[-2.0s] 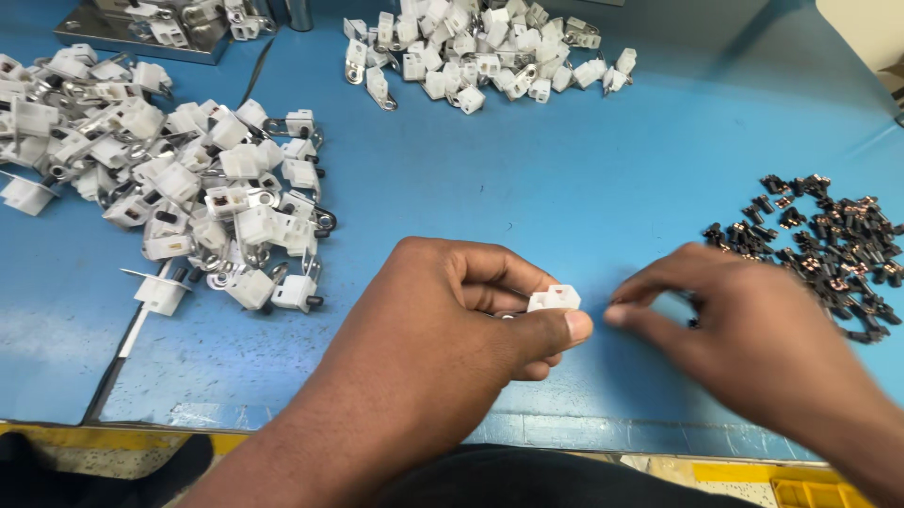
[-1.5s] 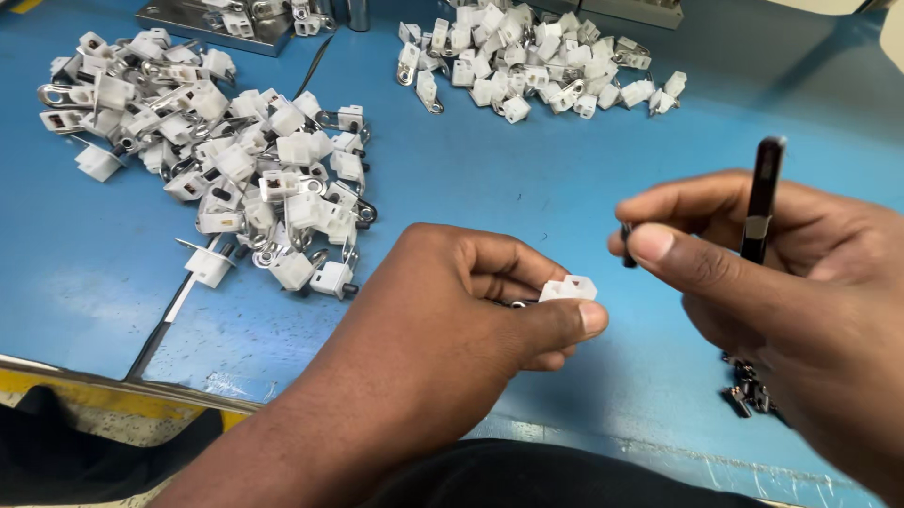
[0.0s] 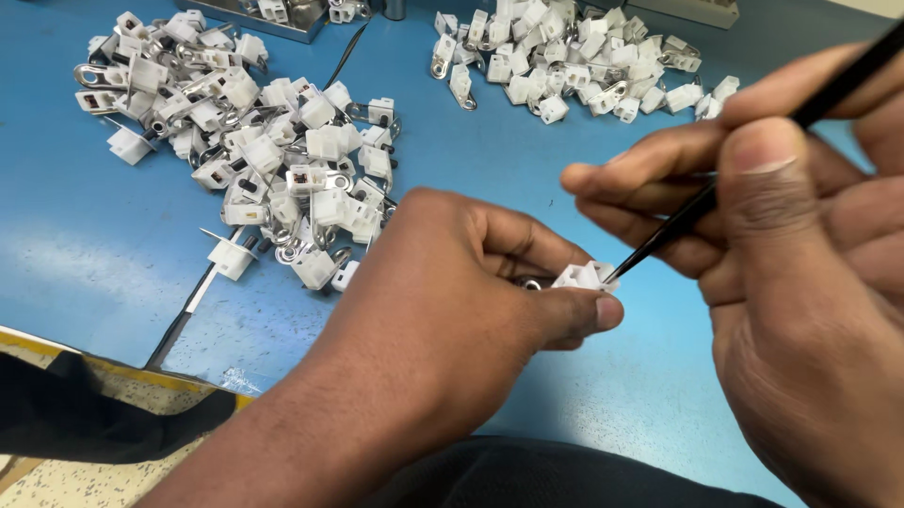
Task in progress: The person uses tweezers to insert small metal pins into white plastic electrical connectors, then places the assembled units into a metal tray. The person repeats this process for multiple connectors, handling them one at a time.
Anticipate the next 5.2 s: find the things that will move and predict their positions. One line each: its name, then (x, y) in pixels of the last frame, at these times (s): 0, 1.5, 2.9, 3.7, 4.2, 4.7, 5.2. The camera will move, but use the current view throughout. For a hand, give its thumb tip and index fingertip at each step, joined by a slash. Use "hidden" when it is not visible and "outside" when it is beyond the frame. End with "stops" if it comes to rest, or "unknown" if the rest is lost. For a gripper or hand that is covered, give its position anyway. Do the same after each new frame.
black tweezers: (720, 190) (828, 452) (739, 254) outside (707, 304) (716, 295) (636, 374)
white plastic connector: (462, 86) (608, 331) (588, 260) (587, 269) (616, 221) (608, 209) (527, 264)
small black and copper pin: hidden (771, 438) (609, 247) (605, 262) (604, 319) (603, 379) (596, 350)
left hand: (599, 318)/(573, 303) (635, 367)/(621, 350) (601, 295)/(568, 288) (608, 297)/(587, 286) (595, 210)/(595, 217) (606, 218)/(632, 180) (549, 294)/(529, 306)
right hand: (760, 133)/(698, 126) (784, 473)/(791, 448) (624, 256)/(643, 234) (804, 111)/(758, 99) (662, 239)/(619, 250) (674, 241)/(630, 244) (603, 410)/(584, 378)

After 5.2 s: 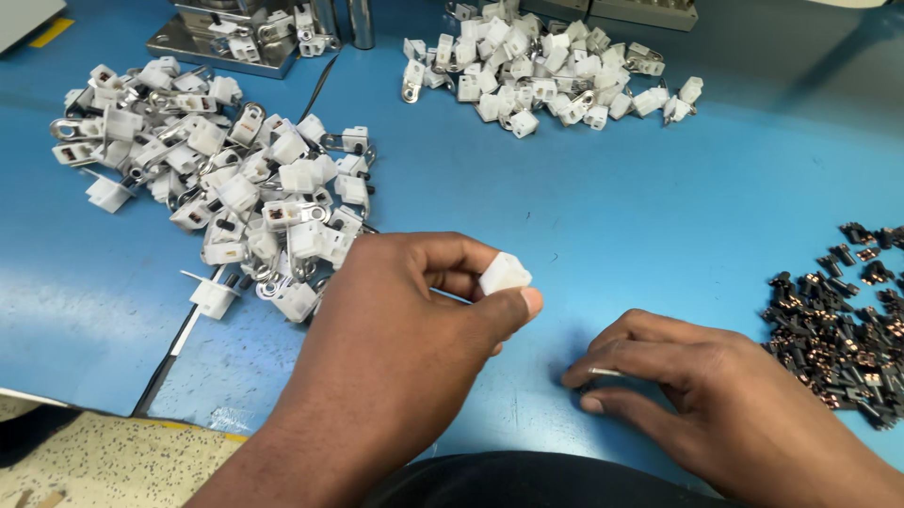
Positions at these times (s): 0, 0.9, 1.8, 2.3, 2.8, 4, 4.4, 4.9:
black tweezers: (621, 374) (670, 261) (651, 144) (589, 196) outside (717, 252) (689, 271) (707, 173)
white plastic connector: (503, 277) (552, 314) (451, 262) hidden hidden hidden hidden hidden
white plastic connector: (521, 124) (521, 124) (521, 124) (502, 152) (567, 356) (558, 324) (557, 328) (577, 298)
small black and copper pin: (569, 356) (554, 307) hidden hidden hidden hidden hidden hidden
small black and copper pin: hidden hidden hidden hidden (842, 459) (610, 324) (585, 326) hidden
left hand: (523, 305)/(507, 317) (581, 328)/(572, 322) (458, 288)/(427, 267) (369, 162)/(336, 94) (614, 403)/(565, 390) (601, 369)/(569, 319) (598, 360)/(574, 327) (637, 333)/(587, 308)
right hand: (592, 414)/(572, 383) (615, 203)/(590, 205) (630, 117)/(628, 92) (540, 170)/(533, 182) (837, 454)/(853, 419) (640, 316)/(644, 297) (615, 228)/(616, 215) (676, 30)/(632, 27)

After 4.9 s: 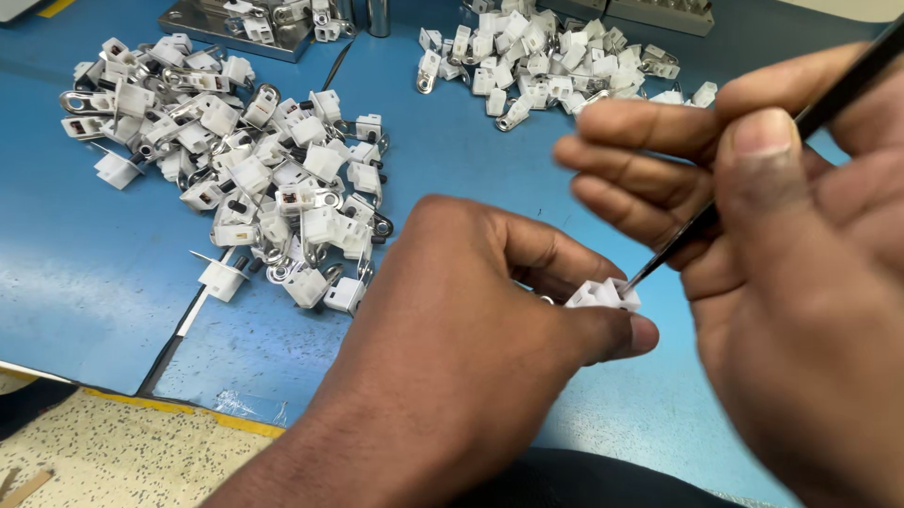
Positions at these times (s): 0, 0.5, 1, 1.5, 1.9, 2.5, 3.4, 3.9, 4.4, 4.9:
black tweezers: (749, 176) (637, 102) (458, 32) (461, 87) (648, 331) (880, 389) (716, 245) (744, 155) (603, 145) (560, 155)
white plastic connector: (600, 296) (408, 222) hidden hidden hidden hidden hidden hidden hidden hidden
white plastic connector: (428, 71) (428, 71) (423, 73) (449, 117) (515, 343) (599, 346) (541, 279) (573, 273) (347, 125) hidden
white plastic connector: (514, 113) (514, 113) (514, 113) (514, 113) (514, 113) (514, 113) (514, 113) (514, 113) (514, 113) (518, 174)
left hand: (656, 335)/(602, 308) (441, 255)/(437, 227) (319, 159)/(279, 78) (509, 202)/(476, 176) (557, 334)/(548, 351) (639, 382)/(604, 375) (583, 301)/(557, 291) (608, 295)/(587, 307) (369, 130)/(358, 113) (441, 162)/(422, 95)
right hand: (729, 29)/(681, 24) (623, 38)/(605, 25) (441, 68)/(451, 71) (448, 127)/(469, 102) (590, 349)/(588, 307) (770, 396)/(777, 377) (714, 168)/(654, 165) (671, 89)/(652, 74) (580, 82)/(573, 73) (526, 194)/(534, 194)

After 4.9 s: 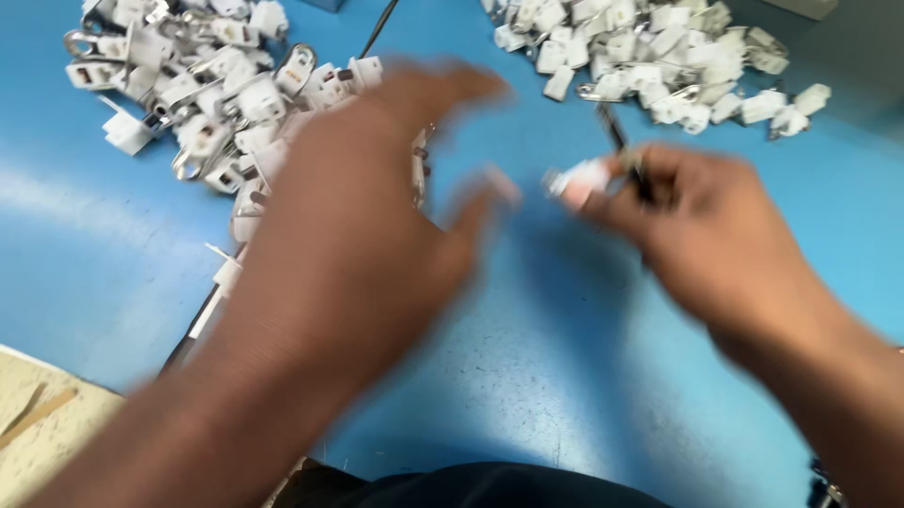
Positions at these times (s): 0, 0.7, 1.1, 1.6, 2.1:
black tweezers: (631, 162) (884, 468) (866, 422) (772, 386) (892, 389)
white plastic connector: (579, 181) (570, 399) (606, 409) (641, 404) (701, 346)
left hand: (504, 183)/(491, 92) (569, 427)/(563, 384) (625, 440)/(606, 411) (663, 443)/(638, 412) (767, 347)/(696, 340)
right hand: (584, 204)/(591, 202) (798, 481)/(839, 494) (772, 444)/(801, 461) (690, 394)/(703, 377) (747, 321)/(768, 286)

